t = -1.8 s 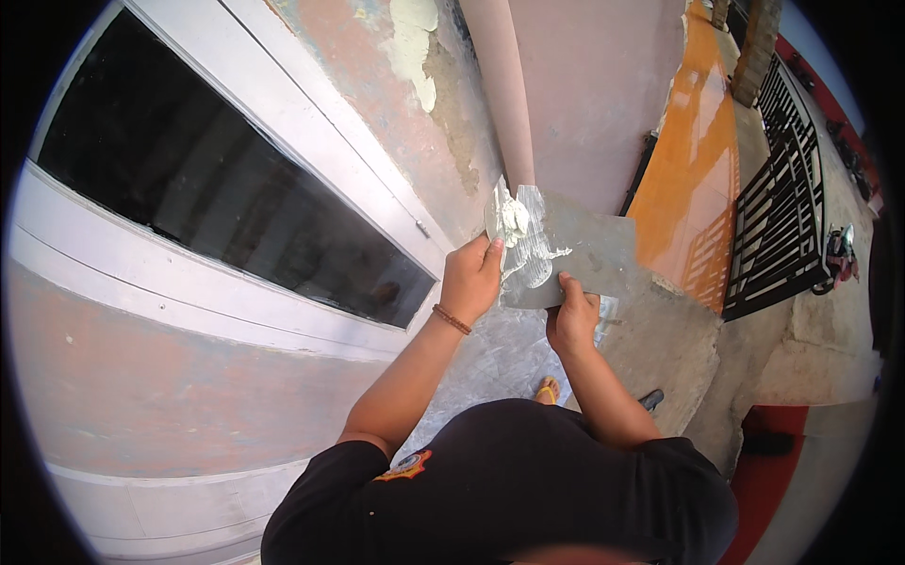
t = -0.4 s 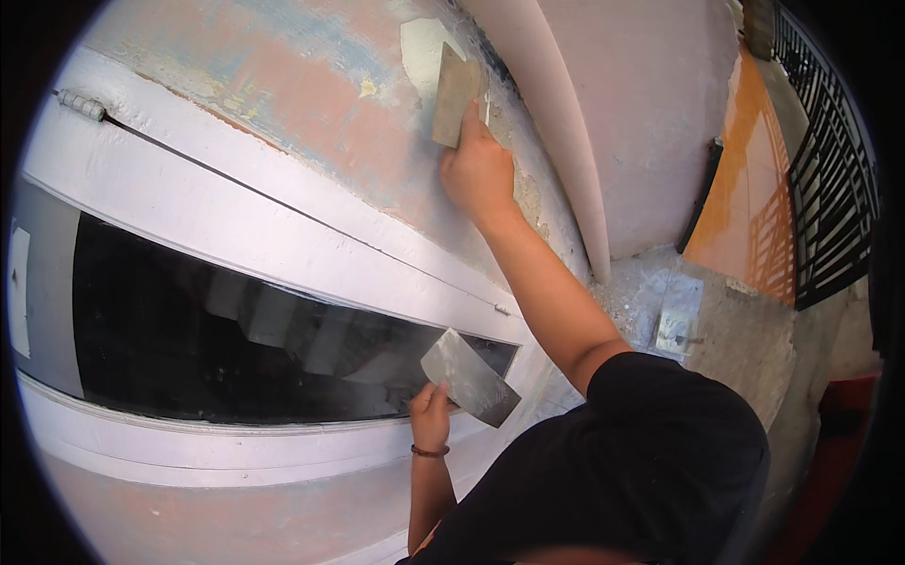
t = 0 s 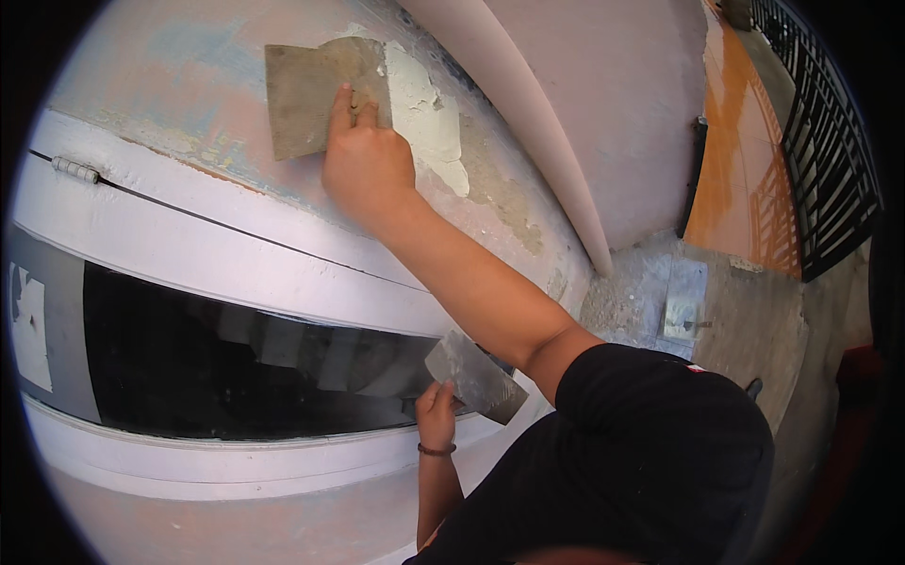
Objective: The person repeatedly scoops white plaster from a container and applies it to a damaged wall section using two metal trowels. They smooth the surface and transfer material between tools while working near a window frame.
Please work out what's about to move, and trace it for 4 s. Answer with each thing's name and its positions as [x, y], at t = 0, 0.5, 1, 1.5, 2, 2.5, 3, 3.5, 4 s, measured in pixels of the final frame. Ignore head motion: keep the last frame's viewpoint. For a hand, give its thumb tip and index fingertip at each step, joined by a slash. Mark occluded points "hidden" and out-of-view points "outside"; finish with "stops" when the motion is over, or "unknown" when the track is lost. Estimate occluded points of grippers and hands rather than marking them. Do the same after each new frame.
wide metal plastering sheet: [327, 96] [501, 151] [370, 39] [519, 149] [553, 310] [686, 187] [582, 230] [528, 166] [410, 100]
narrow metal plastering sheet: [477, 377] [463, 370] [469, 356] [499, 299] [506, 234] [502, 243] [469, 218] [465, 314] [463, 355]
left hand: [448, 382]/[459, 383] [433, 380]/[443, 375] [440, 366]/[450, 358] [458, 289]/[474, 279] [490, 260]/[518, 251] [452, 234]/[468, 223] [477, 242]/[491, 249] [444, 307]/[445, 318] [437, 353]/[448, 360]
right hand: [347, 148]/[361, 86] [491, 187]/[493, 170] [372, 104]/[390, 54] [527, 208]/[525, 172] [569, 299]/[558, 286] [688, 218]/[693, 195] [585, 263]/[583, 248] [527, 196]/[521, 191] [419, 147]/[435, 105]

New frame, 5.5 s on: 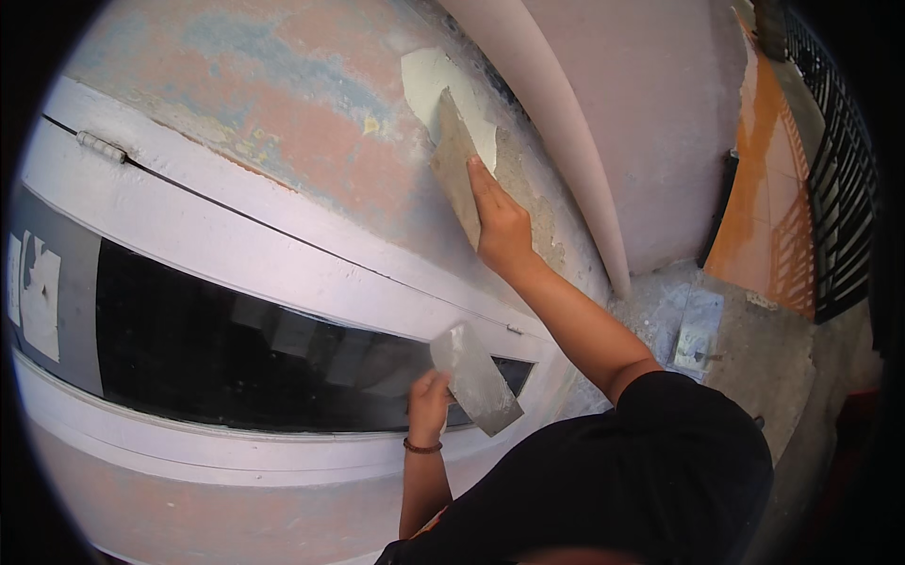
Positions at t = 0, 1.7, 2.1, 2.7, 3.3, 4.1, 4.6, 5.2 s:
wide metal plastering sheet: [455, 164] [555, 477] [717, 395] [636, 346] [515, 229] [440, 283] [736, 365] [654, 403]
narrow metal plastering sheet: [477, 377] [591, 346] [554, 343] [574, 380] [468, 437] [488, 385] [531, 409] [603, 401]
left hand: [445, 372]/[456, 371] [559, 358]/[589, 352] [517, 345]/[526, 329] [567, 387]/[559, 388] [448, 436]/[453, 440] [479, 396]/[478, 388] [504, 415]/[509, 408] [597, 401]/[592, 398]
right hand: [479, 205]/[470, 165] [616, 441]/[605, 424] [725, 381]/[727, 359] [645, 352]/[634, 333] [512, 268]/[523, 235] [458, 318]/[454, 278] [744, 361]/[739, 362] [673, 399]/[670, 395]

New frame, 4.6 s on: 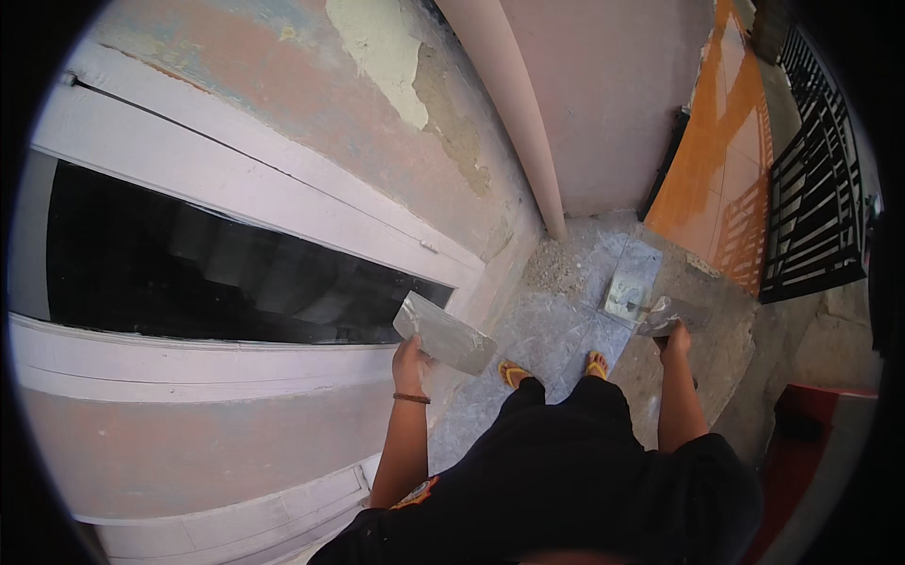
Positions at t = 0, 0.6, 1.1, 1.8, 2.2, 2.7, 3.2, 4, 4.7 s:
wide metal plastering sheet: [667, 316] [573, 339] [576, 329] [604, 315] [610, 317] [602, 318] stops
narrow metal plastering sheet: [444, 333] [522, 333] [551, 335] [547, 300] [550, 299] [550, 298] [564, 307] [601, 303] [594, 295]
left hand: [415, 337]/[422, 331] [514, 332]/[510, 330] [548, 333]/[545, 333] [538, 294]/[535, 302] [543, 295]/[541, 300] [543, 292]/[541, 299] [556, 298]/[558, 298] [600, 287]/[602, 290] [589, 282]/[592, 283]
right hand: [678, 317]/[673, 318] [597, 341]/[594, 336] [578, 328]/[578, 317] [620, 323]/[619, 319] [625, 319]/[626, 314] [615, 327]/[617, 325] [645, 311]/[646, 310] [632, 319]/[632, 317] [628, 311]/[630, 305]

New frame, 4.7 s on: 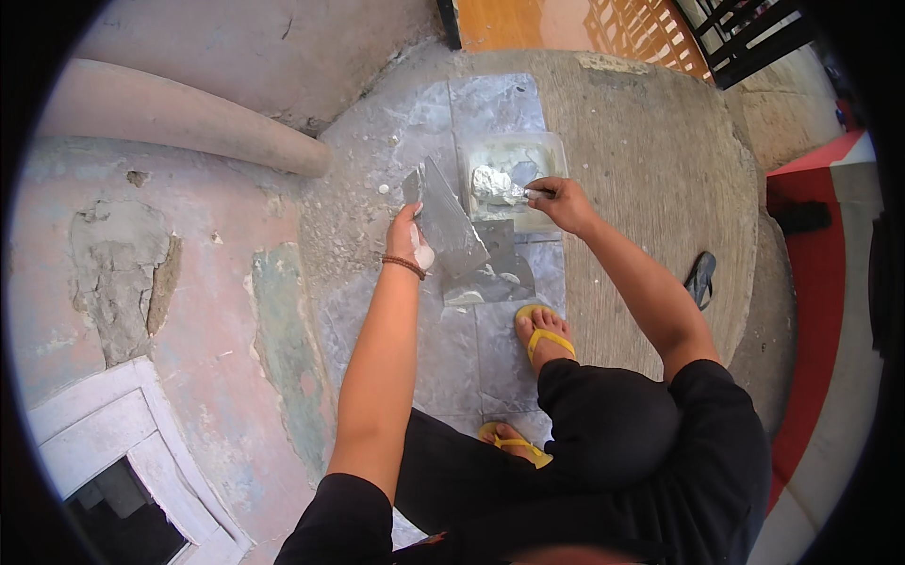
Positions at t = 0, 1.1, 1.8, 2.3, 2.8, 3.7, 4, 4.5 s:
wide metal plastering sheet: [493, 268] [493, 268] [493, 268] [479, 269] [372, 159] hidden hidden hidden
narrow metal plastering sheet: [445, 219] [434, 221] [374, 266] [354, 280] [223, 297] hidden hidden hidden
wooden-handled putty knife: [523, 194] [550, 183] [544, 185] [539, 190] hidden hidden hidden hidden
left hand: [418, 201]/[428, 199] [384, 203]/[408, 192] [323, 268]/[346, 249] [308, 278]/[324, 253] [200, 331]/[192, 287] unknown
right hand: [533, 205]/[529, 192] [577, 222]/[571, 200] [560, 202]/[563, 189] [507, 267]/[508, 258] [521, 180]/[508, 127] unknown

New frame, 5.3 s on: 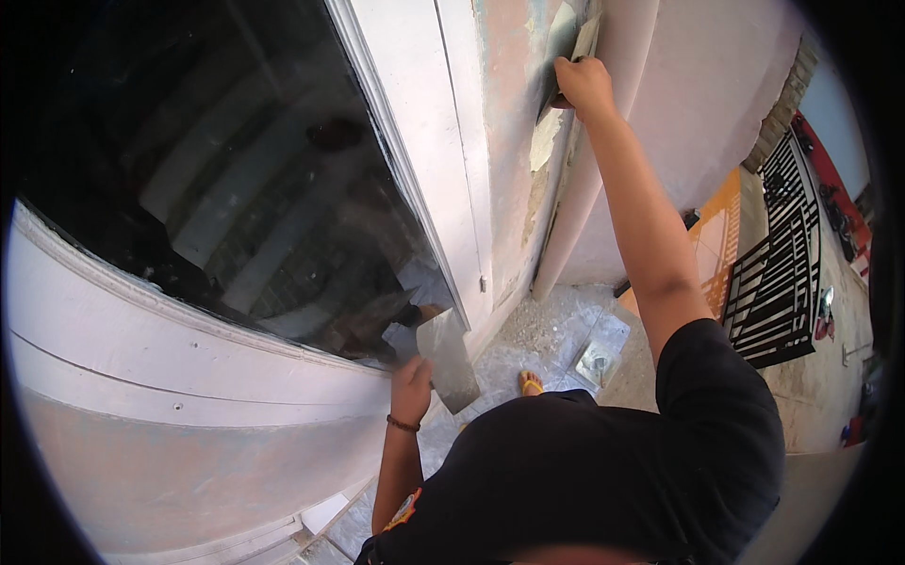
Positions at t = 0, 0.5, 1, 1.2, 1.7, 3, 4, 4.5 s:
wide metal plastering sheet: [583, 45] [654, 60] [577, 130] [588, 74] [592, 1] [693, 227] [638, 248] [609, 149]
narrow metal plastering sheet: [448, 360] [450, 348] [444, 340] [449, 339] [474, 317] [537, 278] [551, 236] [463, 355]
left hand: [427, 362]/[434, 360] [426, 347]/[433, 347] [418, 340]/[427, 346] [422, 337]/[432, 342] [441, 311]/[452, 312] [519, 250]/[536, 249] [560, 258]/[553, 261] [444, 351]/[446, 364]
right hand: [562, 63]/[562, 78] [638, 71]/[627, 68] [560, 143]/[566, 130] [573, 85]/[572, 73] outside [662, 255]/[660, 243] [614, 275]/[611, 260] [583, 174]/[585, 158]

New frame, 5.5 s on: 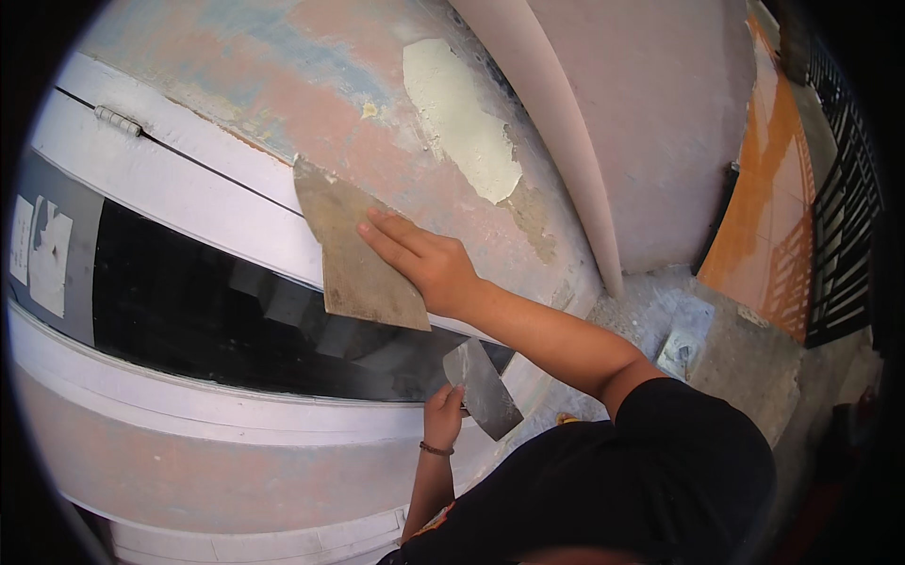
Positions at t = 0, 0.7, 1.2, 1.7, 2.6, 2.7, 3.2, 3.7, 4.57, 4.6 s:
wide metal plastering sheet: [356, 251] [650, 225] [601, 170] [405, 91] [474, 178] [558, 191] [578, 318] [657, 295] [603, 275] [599, 276]
narrow metal plastering sheet: [482, 387] [461, 207] [494, 313] [447, 452] [467, 392] [481, 360] [561, 345] [550, 297] [552, 245] [549, 245]
left hand: [459, 387]/[468, 393] [442, 182]/[409, 133] [480, 296]/[470, 288] [426, 430]/[420, 429] [446, 376]/[442, 373] [453, 348]/[452, 345] [534, 283]/[553, 272] [532, 267]/[543, 267] [533, 269]/[526, 261] [540, 271]/[536, 264]
right hand: [403, 255]/[375, 218] [641, 255]/[646, 244] [594, 208]/[591, 193] [432, 120]/[423, 74] [472, 218]/[462, 183] [558, 222]/[559, 208] [600, 326]/[584, 310] [665, 304]/[654, 282] [611, 297]/[598, 280] [605, 297]/[592, 278]

